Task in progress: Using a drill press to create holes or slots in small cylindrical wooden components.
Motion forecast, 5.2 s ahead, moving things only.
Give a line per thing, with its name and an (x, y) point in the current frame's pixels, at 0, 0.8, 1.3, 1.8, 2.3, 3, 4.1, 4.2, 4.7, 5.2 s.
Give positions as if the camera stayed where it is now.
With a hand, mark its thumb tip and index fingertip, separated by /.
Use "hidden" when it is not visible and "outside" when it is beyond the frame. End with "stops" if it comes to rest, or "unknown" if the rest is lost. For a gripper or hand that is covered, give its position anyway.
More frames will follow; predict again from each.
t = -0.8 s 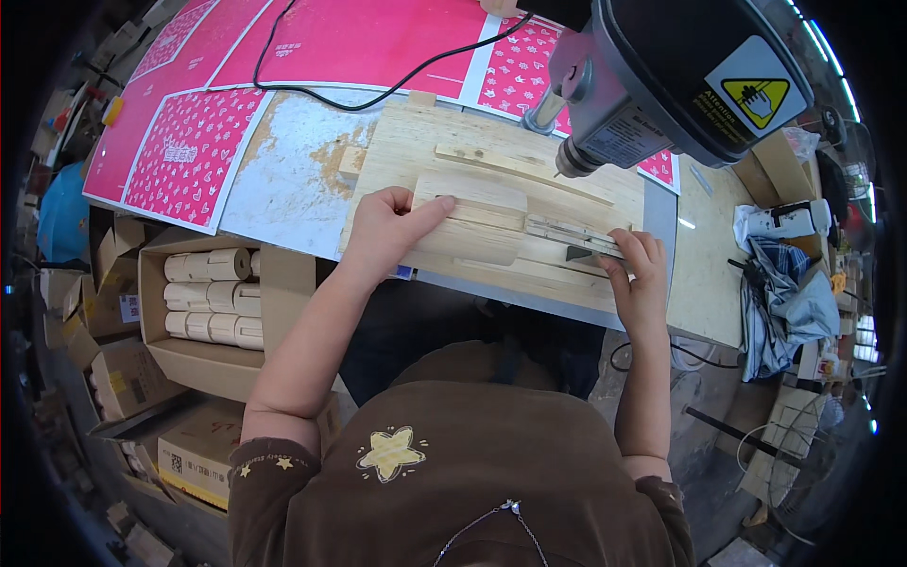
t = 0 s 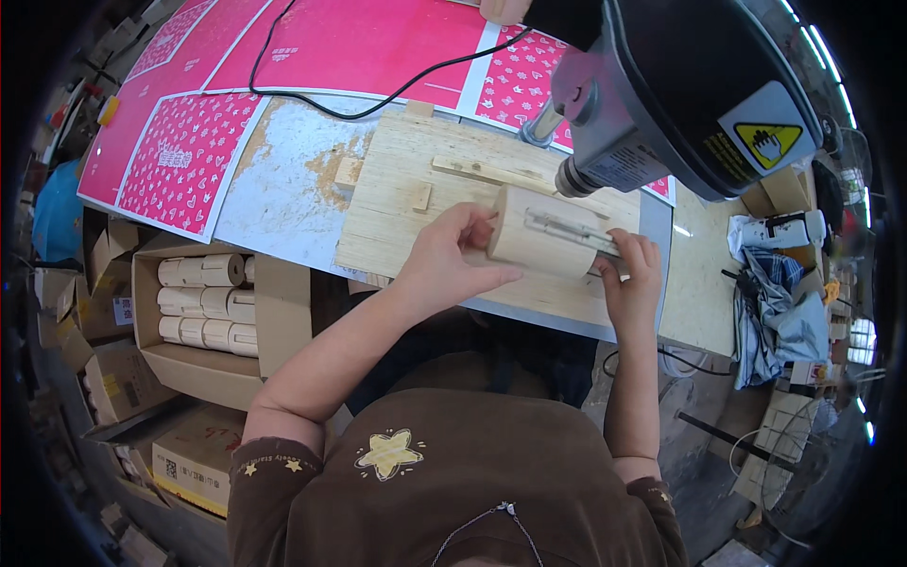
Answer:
slotted wooden cylinder: (546, 234) (514, 203) (514, 202) (550, 214) (548, 214) (528, 215) (140, 340) (147, 333) (240, 271) (234, 285)
wooden jig with metal guide: (592, 252) (576, 225) (577, 224) (613, 234) (606, 232) (586, 244) (537, 325) (542, 310) (545, 312) (533, 322)
left hand: (513, 272)/(494, 225) (473, 237)/(475, 193) (472, 238)/(473, 196) (506, 244)/(504, 207) (504, 245)/(505, 205) (486, 244)/(482, 211) (168, 299)/(169, 294) (169, 301)/(171, 299) (253, 269)/(252, 271) (278, 285)/(265, 261)
right hand: (596, 262)/(609, 236) (776, 96)/(767, 92) (636, 245)/(634, 222) (779, 95)/(768, 90) (632, 247)/(629, 237) (620, 248)/(621, 233) (631, 270)/(625, 253) (631, 265)/(624, 251) (638, 281)/(639, 264) (635, 280)/(643, 258)

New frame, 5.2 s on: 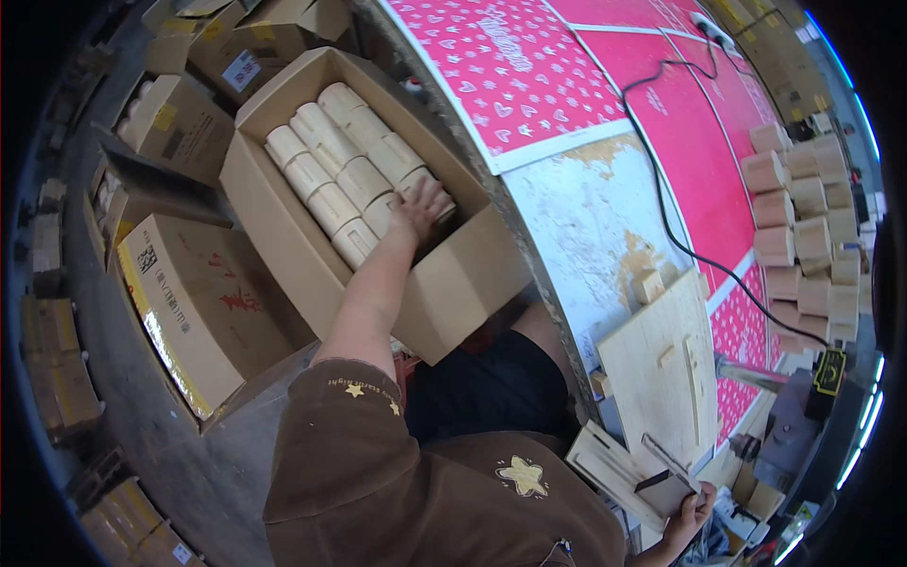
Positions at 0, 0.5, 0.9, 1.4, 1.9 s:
slotted wooden cylinder: (427, 197) (494, 220) (494, 220) (494, 220) hidden
wooden jig with metal guide: (641, 479) (681, 492) (714, 490) (753, 500) (753, 500)
left hand: (437, 226)/(446, 196) (419, 168)/(414, 153) (616, 365)/(630, 337) (617, 411)/(622, 385) (584, 385)/(596, 365)
right hand: (693, 497)/(699, 485) (681, 519)/(689, 503) (665, 469)/(679, 460) (804, 412)/(806, 410) (838, 287)/(852, 303)

